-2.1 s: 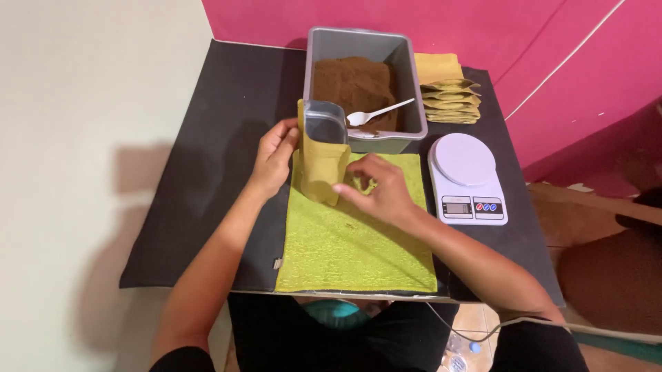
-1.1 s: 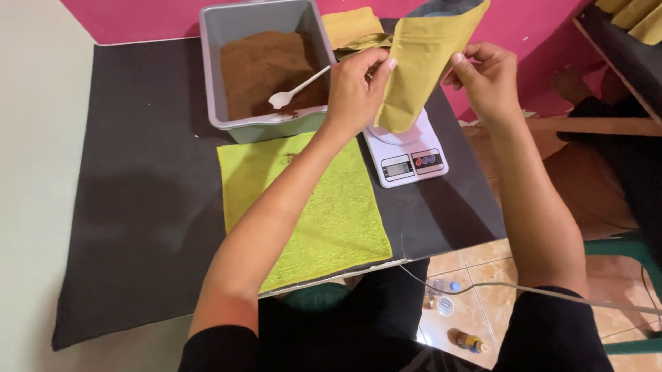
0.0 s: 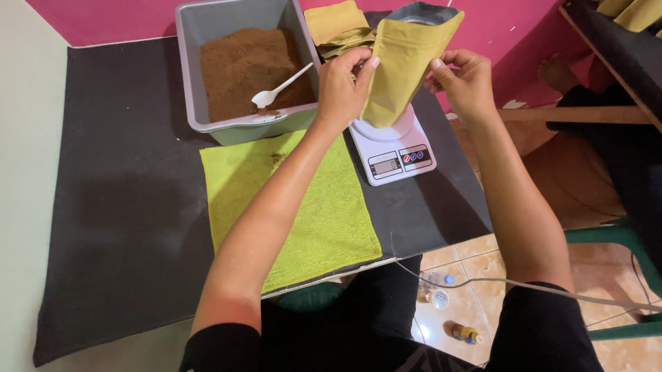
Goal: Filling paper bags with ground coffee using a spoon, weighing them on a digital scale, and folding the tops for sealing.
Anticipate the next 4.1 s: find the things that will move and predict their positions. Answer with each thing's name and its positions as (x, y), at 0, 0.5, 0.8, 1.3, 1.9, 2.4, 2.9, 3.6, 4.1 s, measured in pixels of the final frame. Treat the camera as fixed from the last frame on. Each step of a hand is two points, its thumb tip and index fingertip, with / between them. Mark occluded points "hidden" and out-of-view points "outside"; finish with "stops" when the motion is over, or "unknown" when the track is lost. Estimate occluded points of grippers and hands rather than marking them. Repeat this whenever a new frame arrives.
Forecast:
yellow-brown paper pouch with foil lining: (405, 64) (406, 63) (406, 64) (407, 65) (405, 67) (393, 77) (287, 132) (218, 156) (201, 164)
left hand: (376, 61)/(375, 57) (377, 73)/(373, 53) (371, 76)/(364, 52) (370, 76)/(363, 53) (374, 65)/(375, 55) (360, 67)/(366, 61) (267, 99)/(271, 95) (261, 164)/(183, 92) (237, 172)/(179, 107)
right hand: (433, 62)/(432, 62) (431, 71)/(432, 58) (436, 79)/(435, 61) (443, 80)/(443, 64) (435, 65)/(435, 49) (426, 75)/(427, 74) (312, 152)/(320, 147) (244, 175)/(245, 175) (296, 79)/(287, 73)

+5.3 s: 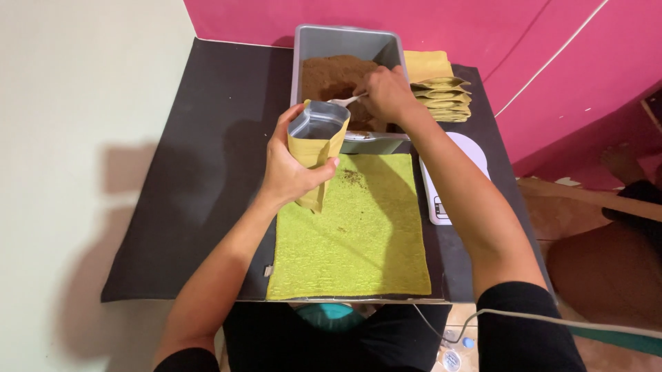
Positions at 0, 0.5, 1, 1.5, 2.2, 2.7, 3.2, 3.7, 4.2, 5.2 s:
yellow-brown paper pouch with foil lining: (316, 153) (317, 151) (321, 145) (322, 144) (335, 133) (337, 130) (335, 130) (334, 131) (326, 146) (313, 160)
white plastic spoon: (354, 98) (356, 114) (358, 111) (354, 113) (387, 73) (394, 61) (373, 82) (351, 94) (388, 70) (379, 114)
left hand: (337, 165)/(306, 106) (337, 162)/(306, 105) (343, 157)/(311, 100) (349, 159)/(310, 99) (358, 141)/(318, 88) (362, 135)/(315, 85) (364, 134)/(315, 85) (362, 138)/(311, 86) (353, 151)/(299, 96) (282, 131)/(292, 107)
right hand: (361, 102)/(366, 96) (367, 112)/(367, 112) (368, 110)/(369, 110) (361, 115)/(360, 112) (406, 75)/(404, 68) (417, 62)/(414, 53) (396, 77)/(392, 72) (369, 85)/(360, 85) (414, 72)/(407, 62) (329, 192)/(341, 168)

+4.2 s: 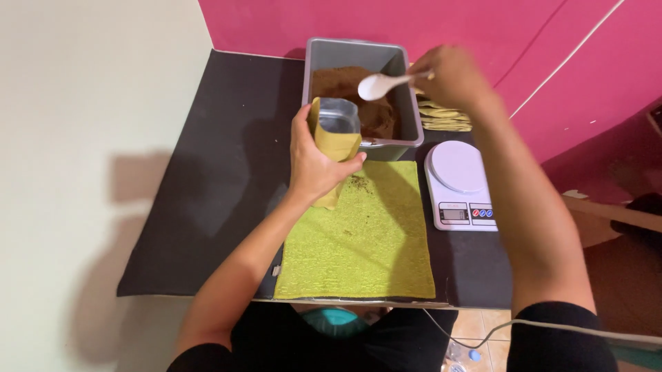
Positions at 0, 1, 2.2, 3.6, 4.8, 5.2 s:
yellow-brown paper pouch with foil lining: (335, 149) (323, 161) (498, 122) (510, 124) stops
white plastic spoon: (393, 82) (383, 124) stops
left hand: (360, 155)/(311, 103) (294, 134)/(304, 114) (467, 102)/(469, 102) (486, 113)/(488, 94) (440, 113)/(436, 95) (440, 114)/(437, 96)
right hand: (418, 83)/(411, 74) (337, 193)/(348, 171) (529, 124)/(526, 125) (532, 134)/(531, 128) (556, 175)/(558, 159) (558, 172)/(558, 153)

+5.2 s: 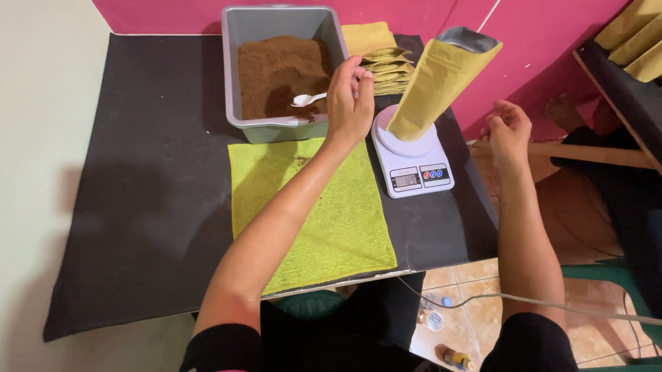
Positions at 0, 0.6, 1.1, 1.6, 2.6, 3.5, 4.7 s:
yellow-brown paper pouch with foil lining: (438, 84) (437, 82) (438, 82) (393, 111) (309, 171) (314, 175) (320, 162)
left hand: (368, 77)/(363, 58) (409, 69)/(409, 52) (419, 63)/(421, 63) (372, 93)/(374, 92) (269, 163)/(270, 165) (278, 179)/(276, 173) (277, 178)/(280, 178)
right hand: (495, 122)/(494, 103) (490, 83)/(491, 68) (484, 61)/(480, 54) (443, 87)/(441, 82) (355, 149)/(355, 147) (358, 166)/(361, 160) (352, 167)/(353, 166)

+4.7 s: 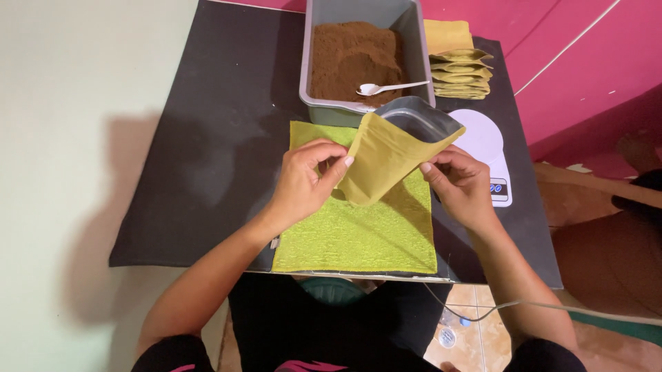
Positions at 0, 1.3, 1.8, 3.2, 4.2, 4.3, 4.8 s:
yellow-brown paper pouch with foil lining: (391, 152) (385, 163) (382, 168) (366, 179) (373, 179) (376, 176) (378, 177)
left hand: (347, 159)/(350, 161) (344, 168)/(347, 169) (348, 159)/(350, 162) (346, 154)/(344, 164) stops
right hand: (419, 164)/(420, 163) (411, 172)/(413, 170) (417, 168)/(420, 160) (368, 163)/(363, 143) (415, 161)/(421, 162) (422, 160)/(429, 163) (430, 162)/(438, 158)

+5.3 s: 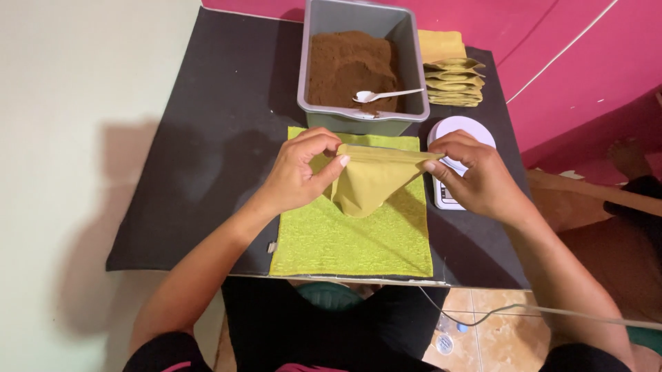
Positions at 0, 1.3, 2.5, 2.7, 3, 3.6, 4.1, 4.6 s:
yellow-brown paper pouch with foil lining: (375, 177) (380, 173) (386, 160) (386, 159) (377, 169) (377, 171) (385, 161) (394, 147)
left hand: (344, 157)/(343, 163) (348, 170)/(343, 174) (339, 170)/(340, 175) (340, 169)/(341, 174) (340, 173)/(339, 169) (337, 186)/(336, 186) (337, 177)/(340, 182) (339, 165)/(342, 171)
right hand: (424, 165)/(426, 164) (405, 187)/(414, 181) (407, 179)/(413, 178) (405, 178)/(411, 176) (400, 188)/(410, 176) (393, 196)/(399, 188) (404, 183)/(408, 182) (411, 172)/(417, 169)

